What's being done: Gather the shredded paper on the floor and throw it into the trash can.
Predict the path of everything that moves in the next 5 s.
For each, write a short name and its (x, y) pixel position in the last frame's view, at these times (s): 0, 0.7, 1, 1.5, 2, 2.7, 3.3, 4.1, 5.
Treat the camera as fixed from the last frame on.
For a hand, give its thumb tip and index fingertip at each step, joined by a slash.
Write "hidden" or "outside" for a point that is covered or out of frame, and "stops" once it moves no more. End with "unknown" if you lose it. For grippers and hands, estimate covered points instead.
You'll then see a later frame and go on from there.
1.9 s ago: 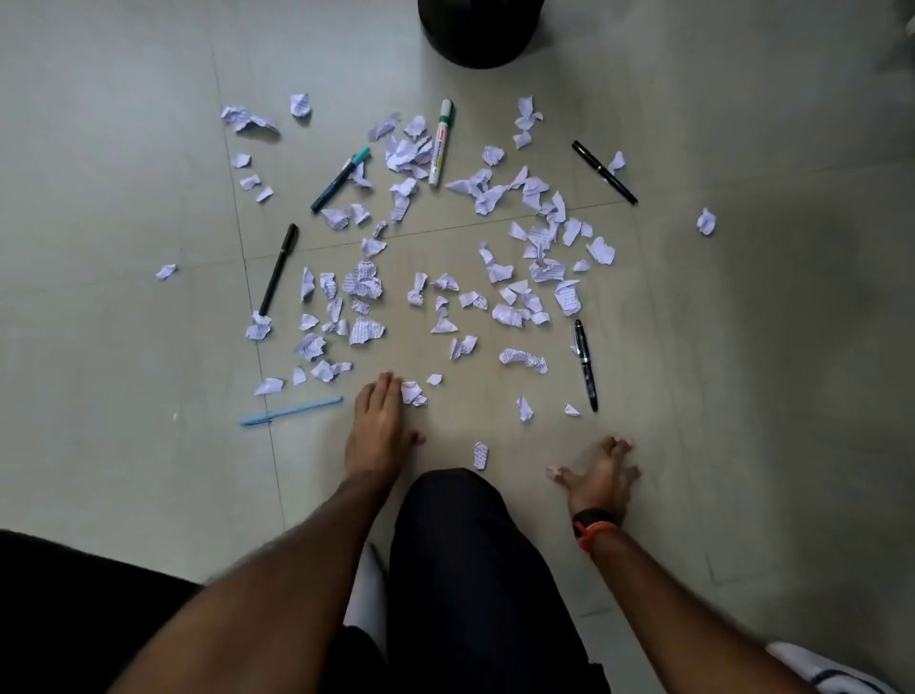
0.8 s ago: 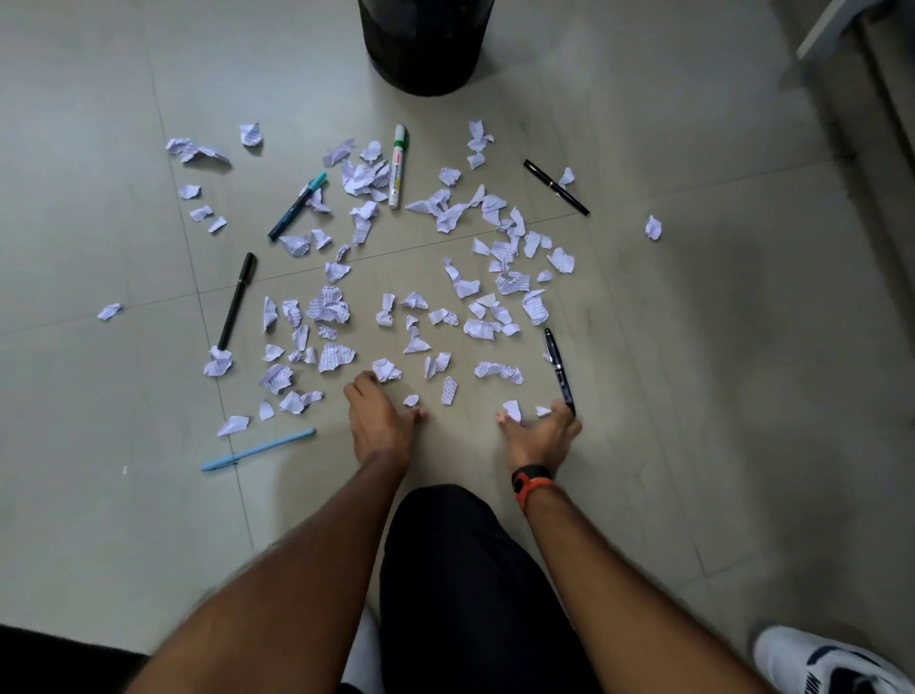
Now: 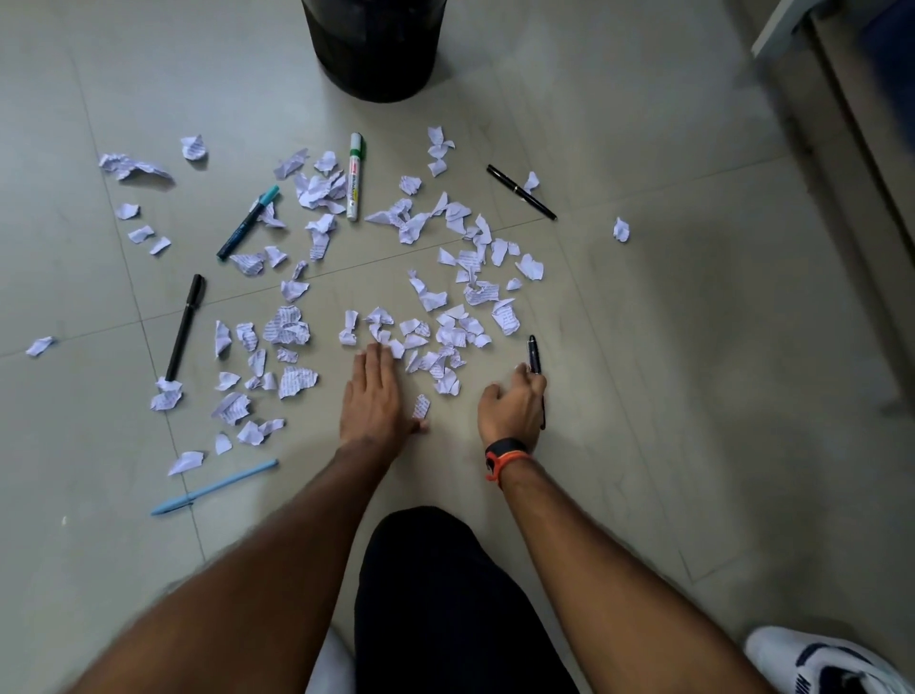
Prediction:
shredded white paper scraps: (426, 336) (450, 324) (450, 307) (444, 320) (448, 314) (455, 305) (453, 301) (444, 301) (425, 304)
left hand: (434, 427)/(378, 346) (415, 369)/(387, 289) (414, 370)/(387, 290) (410, 369)/(386, 293) (407, 368)/(387, 292) (404, 360)/(385, 291) (400, 358)/(384, 290) (404, 363)/(384, 291) (340, 323)/(354, 321)
right hand: (502, 387)/(524, 366) (489, 320)/(495, 302) (552, 252)/(552, 259) (569, 269)/(571, 252) (561, 202)/(538, 178) (531, 196)/(532, 188) (461, 172)/(439, 152) (403, 252)/(384, 244) (526, 269)/(520, 243)

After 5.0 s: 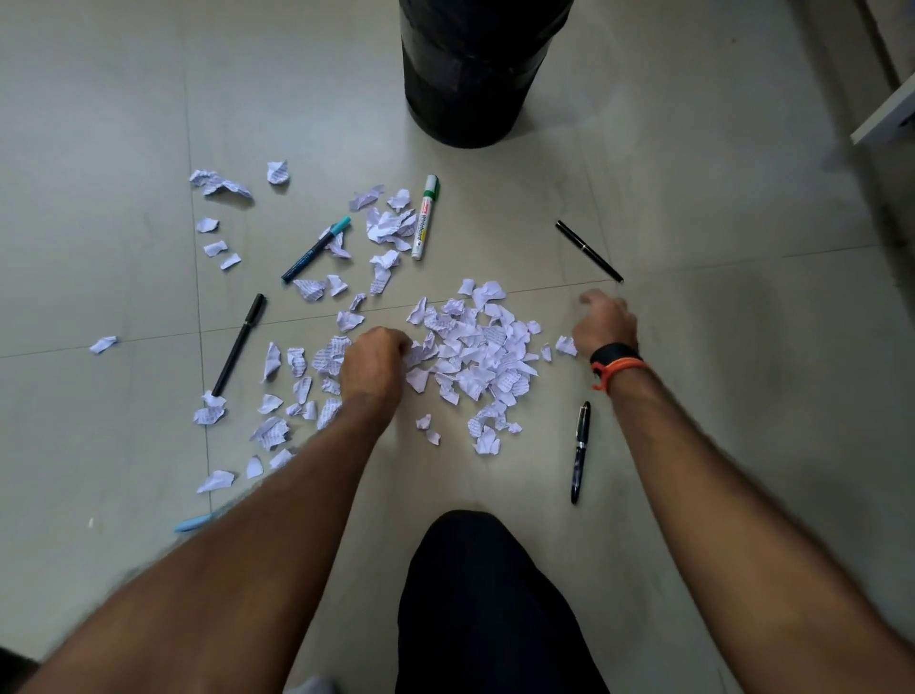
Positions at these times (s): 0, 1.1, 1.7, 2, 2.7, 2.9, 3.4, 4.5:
shredded white paper scraps: (475, 351) (469, 347) (475, 122) outside (418, 366) (418, 366) (418, 366) (277, 277)
left hand: (390, 363)/(404, 362) (425, 342)/(432, 334) (420, 136)/(403, 126) outside outside (309, 58)/(315, 60) (119, 333)/(67, 304) (216, 293)/(176, 238)
right hand: (585, 332)/(581, 303) (499, 348)/(490, 333) (509, 156)/(507, 136) outside outside (360, 44)/(356, 28) (252, 207)/(240, 180) (235, 250)/(214, 253)

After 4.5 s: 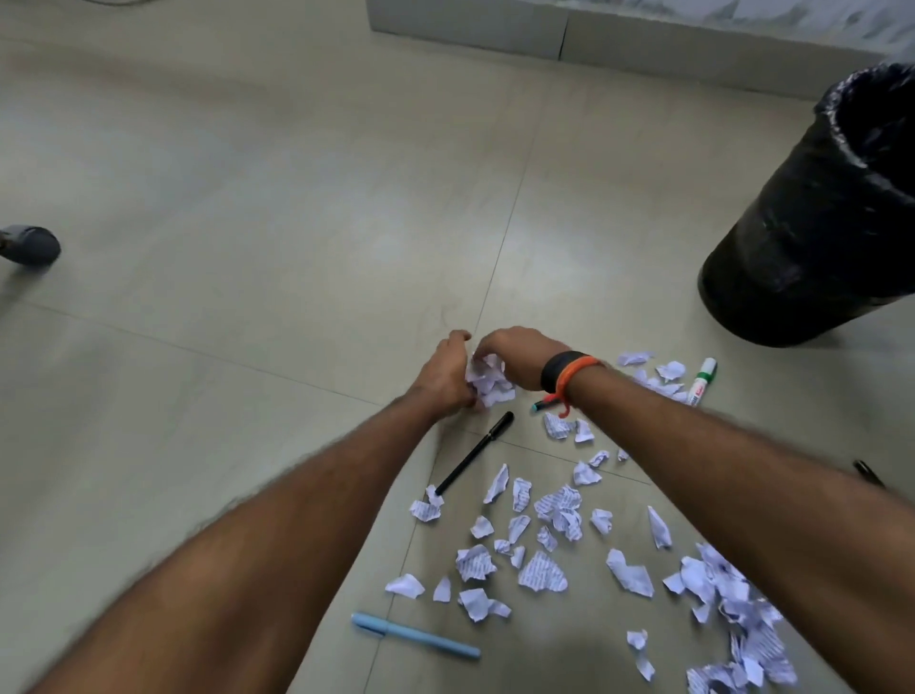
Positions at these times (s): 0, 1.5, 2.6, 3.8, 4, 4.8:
shredded white paper scraps: (490, 381) (612, 511) (588, 484) (605, 461) stops
dark pen with teal cap: (549, 402) (571, 388) (550, 296) stops
left hand: (478, 398)/(463, 338) (461, 400)/(425, 342) (461, 399)/(423, 343) (554, 410)/(567, 353) (558, 412)/(542, 344) (574, 433)/(583, 428)
right hand: (507, 366)/(484, 360) (603, 379)/(590, 368) (515, 378)/(520, 377) (642, 392)/(619, 361) (611, 390)/(583, 358) (632, 472)/(614, 460)

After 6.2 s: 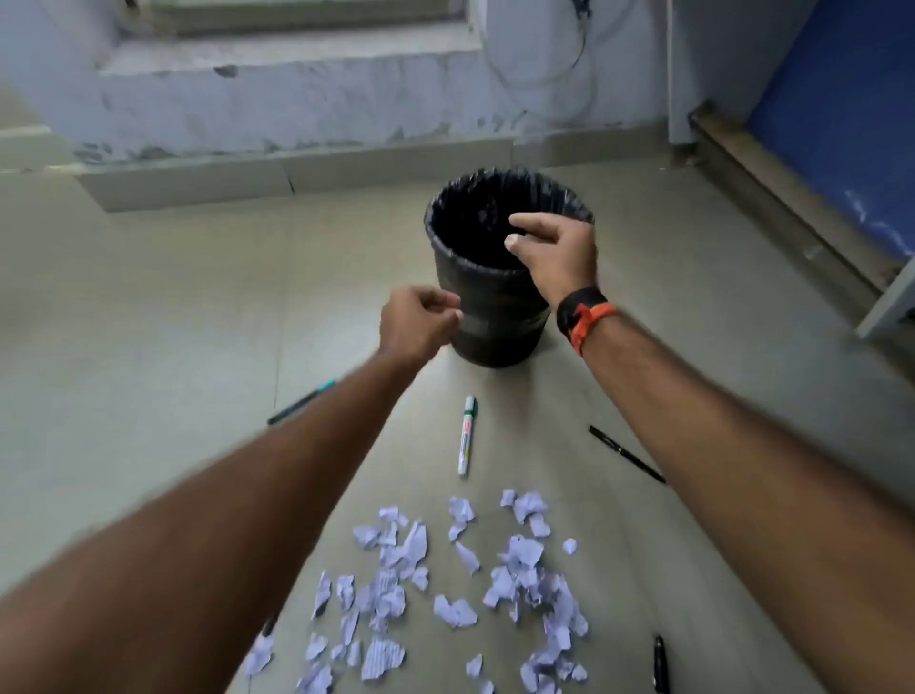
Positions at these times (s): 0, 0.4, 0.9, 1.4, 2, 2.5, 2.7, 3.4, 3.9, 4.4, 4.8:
shredded white paper scraps: (457, 587) (469, 601) (475, 606) (472, 594) (505, 383) (525, 207) (504, 245) (429, 631) (408, 634) (406, 621) (402, 631)
left hand: (459, 321)/(459, 311) (431, 586)/(413, 513) (457, 598)/(421, 520) (455, 588)/(455, 575) (451, 377)/(449, 369) (504, 211)/(500, 197) (479, 231)/(468, 203) (320, 623)/(339, 593) outside/(236, 660) outside outside/(207, 693)
right hand: (509, 245)/(512, 227) (511, 580)/(517, 489) (522, 617)/(536, 510) (495, 595)/(497, 615) (515, 403)/(531, 403) (533, 225)/(539, 223) (527, 236)/(535, 204) (512, 522)/(501, 495) (439, 526)/(413, 492) (305, 660)/(269, 650) (315, 671)/(295, 669)

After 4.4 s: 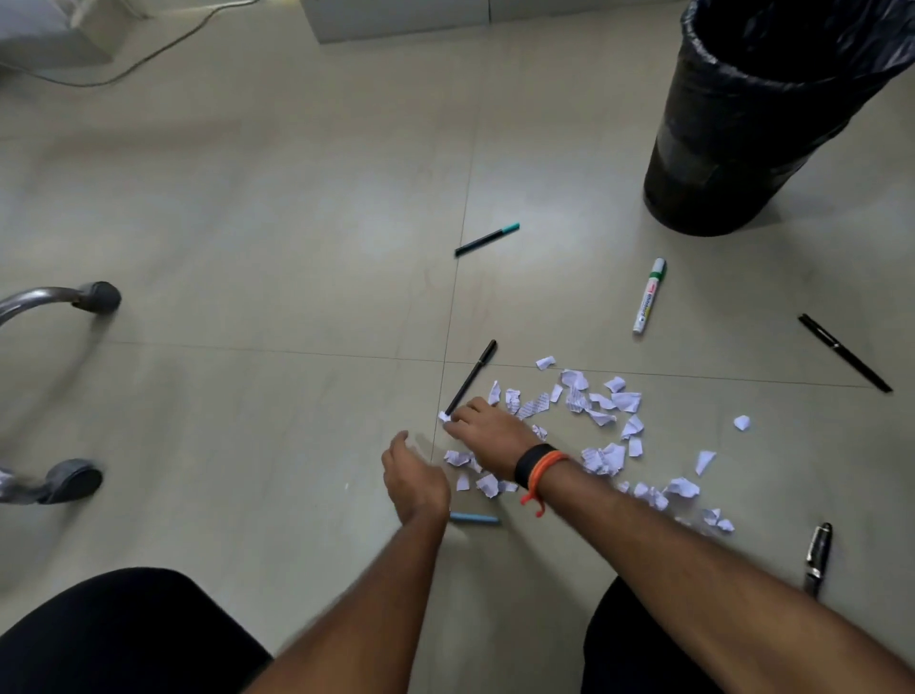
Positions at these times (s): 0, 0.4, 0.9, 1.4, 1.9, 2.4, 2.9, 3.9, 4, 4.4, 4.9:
left hand: (419, 468)/(401, 434) (410, 472)/(409, 434) (449, 486)/(434, 464) (418, 463)/(421, 457) (504, 451)/(460, 409) (502, 399)/(494, 370) (539, 386)/(534, 350) (517, 411)/(509, 413) (499, 423)/(485, 413) (531, 442)/(513, 423) (555, 462)/(512, 420)
right hand: (483, 433)/(455, 419) (489, 444)/(471, 439) (520, 459)/(509, 462) (466, 506)/(461, 509) (526, 408)/(507, 396) (664, 401)/(658, 367) (691, 437)/(689, 405) (653, 465)/(668, 440) (688, 492)/(708, 464) (712, 523)/(722, 503) (652, 492)/(675, 461)

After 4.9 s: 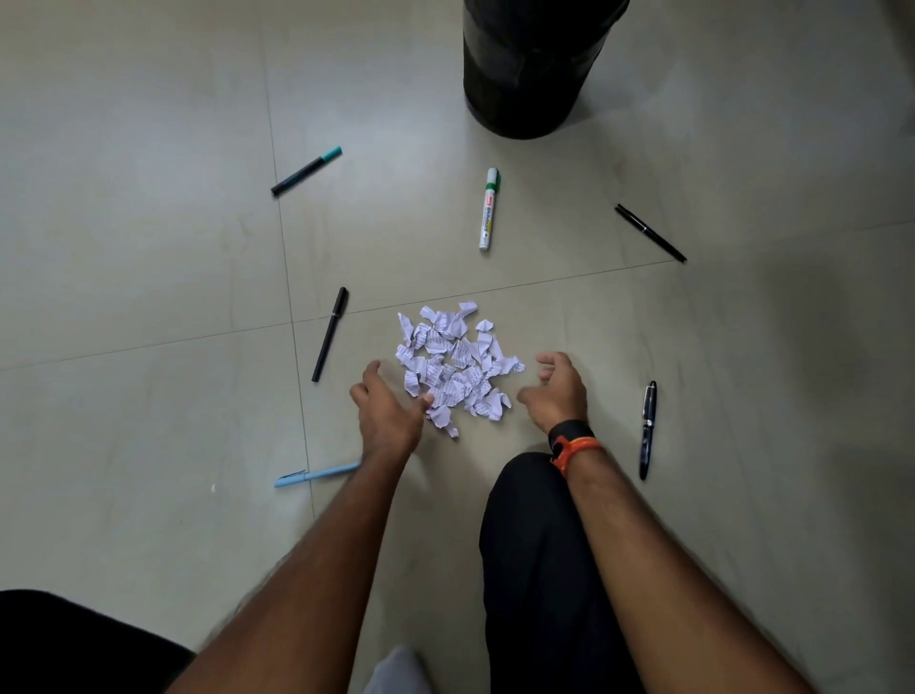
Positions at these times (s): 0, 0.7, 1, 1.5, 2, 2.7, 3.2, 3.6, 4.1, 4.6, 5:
shredded white paper scraps: (455, 368) (448, 366) (449, 358) (438, 250) outside (463, 329) (463, 329) (451, 342) (455, 348) (445, 350) (446, 361)
left hand: (430, 395)/(380, 366) (436, 398)/(438, 361) (416, 372)/(419, 366) (408, 245)/(409, 244) outside outside (425, 319)/(428, 309) (457, 376)/(410, 291) (439, 372)/(433, 300) (426, 366)/(435, 328) (421, 373)/(422, 368)
right hand: (520, 397)/(536, 363) (469, 385)/(455, 349) (481, 366)/(467, 363) (475, 251)/(474, 242) outside outside (467, 284)/(458, 277) (475, 337)/(473, 308) (455, 394)/(476, 320) (445, 369)/(448, 334) (466, 363)/(454, 362)

